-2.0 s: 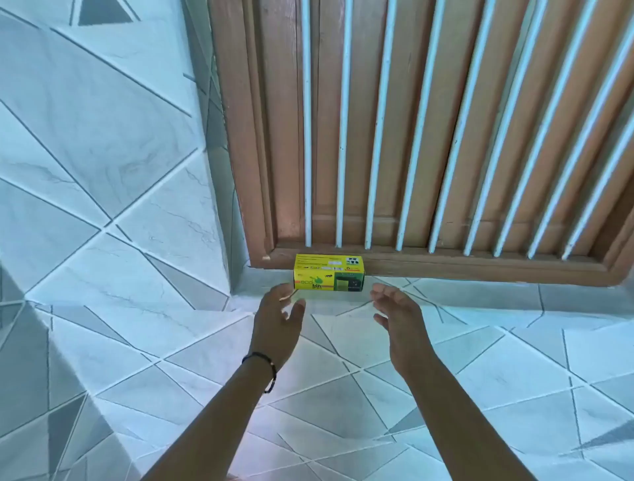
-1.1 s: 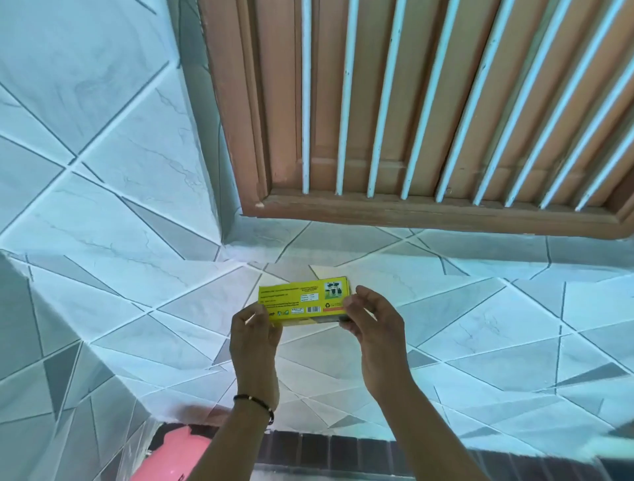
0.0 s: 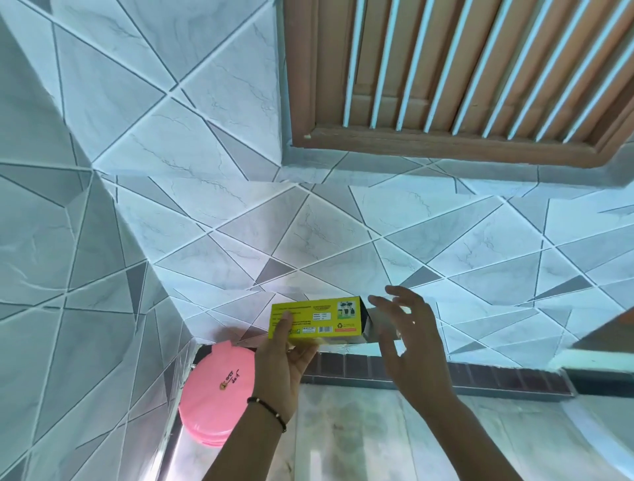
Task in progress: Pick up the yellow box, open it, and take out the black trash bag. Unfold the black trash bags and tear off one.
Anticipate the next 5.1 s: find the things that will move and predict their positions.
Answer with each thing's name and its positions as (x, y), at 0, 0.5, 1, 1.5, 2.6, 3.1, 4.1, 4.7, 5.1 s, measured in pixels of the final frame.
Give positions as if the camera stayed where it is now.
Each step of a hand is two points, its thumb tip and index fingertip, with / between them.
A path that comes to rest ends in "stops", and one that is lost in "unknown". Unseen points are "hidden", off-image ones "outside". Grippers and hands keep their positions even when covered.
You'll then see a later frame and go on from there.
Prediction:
yellow cardboard box: (317, 320) (343, 312) (351, 304) (353, 290) (338, 247) (344, 137) (364, 149) stops
roll of black trash bags: hidden hidden hidden (408, 295) (409, 276) (445, 238) (427, 254) (395, 284) (386, 307)
left hand: (291, 314)/(299, 317) (316, 307)/(320, 305) (323, 297)/(328, 299) (328, 282)/(335, 281) (321, 234)/(321, 236) (335, 119)/(330, 131) (403, 190)/(399, 205) (388, 291)/(385, 282) (395, 307)/(387, 308)
right hand: (387, 326)/(373, 295) (403, 327)/(394, 299) (410, 318)/(404, 323) (405, 307)/(403, 287) (425, 287)/(428, 278) (467, 253)/(464, 245) (449, 266)/(450, 252) (396, 287)/(381, 285) (391, 297)/(382, 294)

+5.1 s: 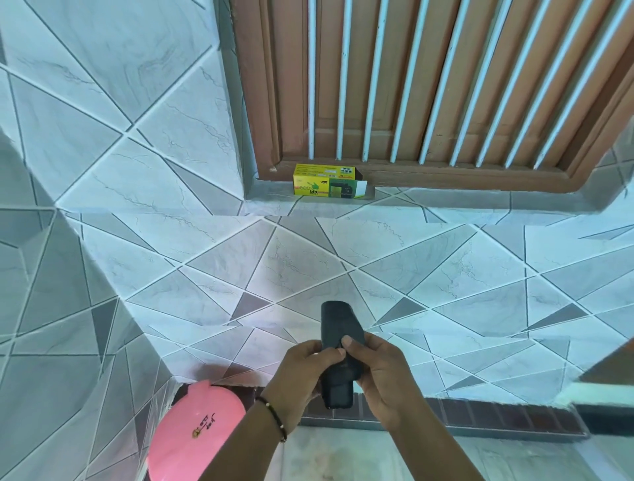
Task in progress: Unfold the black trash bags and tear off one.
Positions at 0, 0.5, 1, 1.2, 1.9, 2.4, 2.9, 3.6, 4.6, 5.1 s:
roll of black trash bags: (340, 353) (346, 347) (371, 375) (370, 379) (411, 366) (374, 367) (391, 363) (371, 376) (395, 379) (380, 383)
single black trash bag: hidden hidden hidden hidden (323, 354) (341, 405) (337, 361) (323, 394) (325, 381) (337, 393)
left hand: (348, 352)/(344, 353) (343, 351)/(334, 336) (374, 353)/(351, 340) (333, 347)/(338, 356) (274, 312)/(267, 338) (359, 404)/(358, 353) (300, 347)/(302, 356) (341, 382)/(333, 361) (289, 364)/(290, 373) (359, 399)/(344, 339)
right hand: (341, 342)/(336, 337) (357, 349)/(350, 338) (346, 357)/(348, 355) (343, 361)/(347, 356) (387, 356)/(381, 346) (352, 353)/(348, 348) (368, 351)/(359, 347) (349, 359)/(346, 354) (380, 370)/(368, 355) (363, 363)/(352, 356)

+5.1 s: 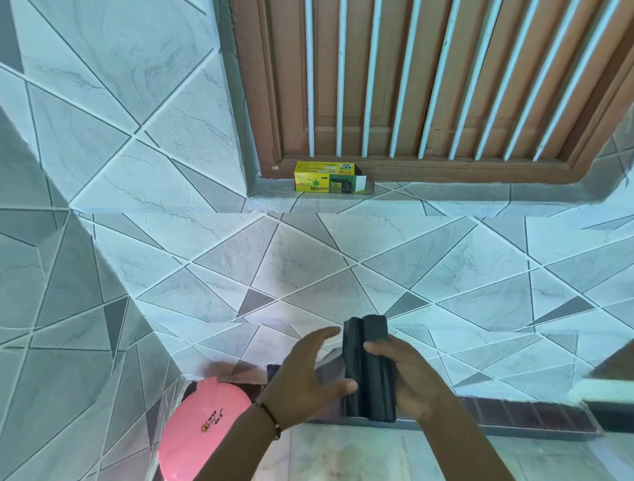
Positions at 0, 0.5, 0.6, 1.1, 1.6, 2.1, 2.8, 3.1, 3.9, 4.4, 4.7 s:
roll of black trash bags: (378, 368) (383, 374) (382, 372) (378, 368) (402, 369) (384, 371) (394, 380) (394, 378) (386, 367) (383, 355) (379, 360)
single black trash bag: (337, 377) (347, 404) (348, 405) (336, 394) (306, 370) (333, 405) (312, 407) (312, 408) (297, 400) (308, 401) (291, 407)
left hand: (357, 382)/(344, 327) (345, 359)/(344, 360) (359, 364)/(352, 355) (334, 348)/(326, 357) (293, 339)/(288, 347) (359, 351)/(361, 346) (341, 344)/(337, 351) (342, 340)/(340, 348) (342, 340)/(332, 342) (335, 337)/(325, 356) (339, 375)/(320, 375)
right hand: (362, 349)/(352, 343) (361, 350)/(356, 348) (361, 347)/(356, 344) (363, 347)/(356, 347) (383, 338)/(380, 338) (360, 325)/(346, 342) (353, 345)/(360, 342) (358, 331)/(366, 335) (356, 337)/(361, 326) (351, 356)/(356, 342) (348, 382)/(345, 353)

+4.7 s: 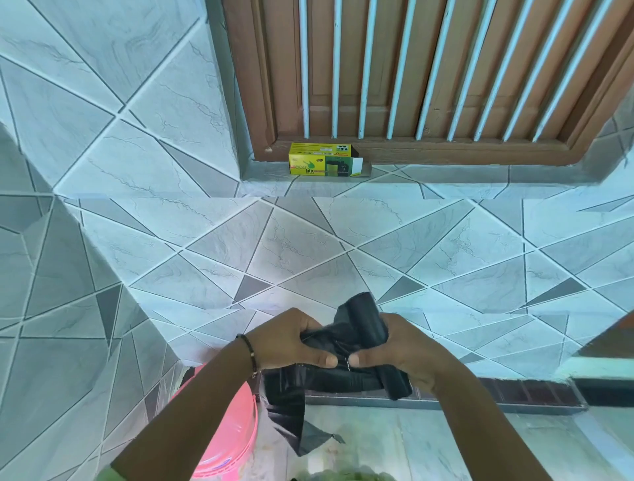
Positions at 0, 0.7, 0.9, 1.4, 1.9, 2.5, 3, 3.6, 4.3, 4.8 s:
roll of black trash bags: (377, 343) (373, 336) (369, 339) (350, 346) (381, 341) (367, 336) (367, 333) (367, 336) (348, 341) (387, 348)
single black trash bag: (289, 391) (303, 395) (300, 401) (287, 408) (298, 400) (296, 403) (297, 397) (296, 414) (272, 409) (290, 403)
left hand: (337, 359)/(318, 359) (348, 351)/(336, 363) (349, 363)/(334, 372) (343, 381)/(342, 381) (336, 353)/(337, 357) (354, 359)/(345, 370) (342, 355)/(344, 362) (349, 354)/(333, 377) (329, 356)/(321, 350) (341, 371)/(317, 368)
right hand: (346, 366)/(343, 337) (346, 358)/(346, 336) (350, 370)/(345, 349) (350, 379)/(342, 360) (360, 370)/(351, 346) (348, 363)/(346, 344) (353, 362)/(351, 341) (348, 364)/(348, 341) (346, 372)/(345, 354) (357, 372)/(356, 352)

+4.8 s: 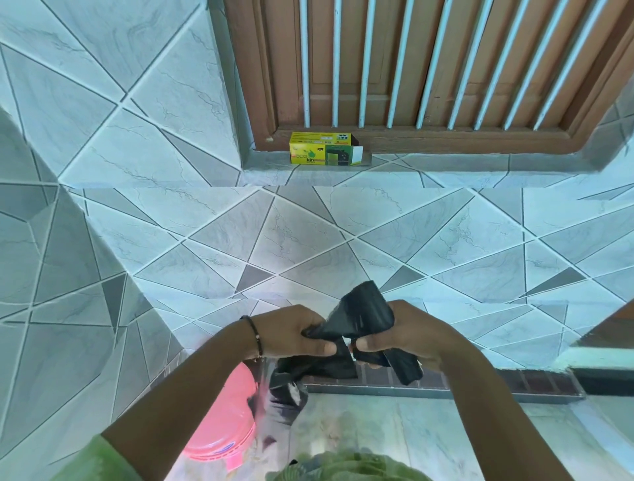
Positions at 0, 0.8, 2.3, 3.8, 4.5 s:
roll of black trash bags: (384, 329) (377, 318) (380, 283) (382, 277) (387, 276)
single black trash bag: (290, 381) (295, 364) (288, 338) (334, 355) (332, 347)
left hand: (340, 351)/(317, 349) (321, 339)/(309, 332) (325, 285)/(302, 292) (331, 270)/(343, 286) (319, 265)/(327, 283)
right hand: (355, 352)/(354, 334) (351, 329)/(353, 315) (362, 288)/(372, 291) (335, 272)/(334, 273) (344, 266)/(347, 271)

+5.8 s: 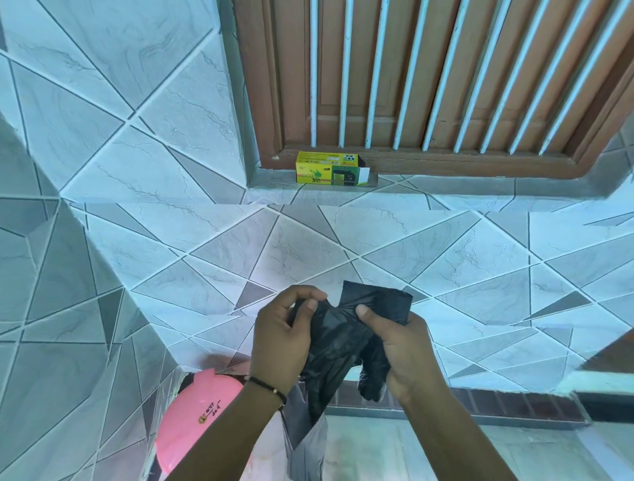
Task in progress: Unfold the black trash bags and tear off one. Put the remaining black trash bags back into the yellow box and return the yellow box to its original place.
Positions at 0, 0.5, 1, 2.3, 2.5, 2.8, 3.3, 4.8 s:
roll of black trash bags: (381, 332) (393, 317) (364, 319) (362, 332) (361, 335) (352, 322) (324, 323) (411, 190)
single black trash bag: (320, 372) (307, 406) (330, 404) (304, 391) (304, 395) (302, 392) (262, 401) (311, 252)
left hand: (310, 300)/(329, 300) (349, 337)/(349, 328) (334, 322)/(342, 314) (326, 315)/(343, 313) (323, 314)/(343, 316) (309, 300)/(333, 310) (295, 331)/(299, 313) (323, 177)/(318, 148)
right hand: (354, 310)/(356, 309) (399, 282)/(376, 280) (376, 305)/(372, 300) (378, 321)/(368, 315) (382, 319)/(373, 317) (396, 314)/(376, 310) (337, 339)/(344, 313) (428, 192)/(430, 186)

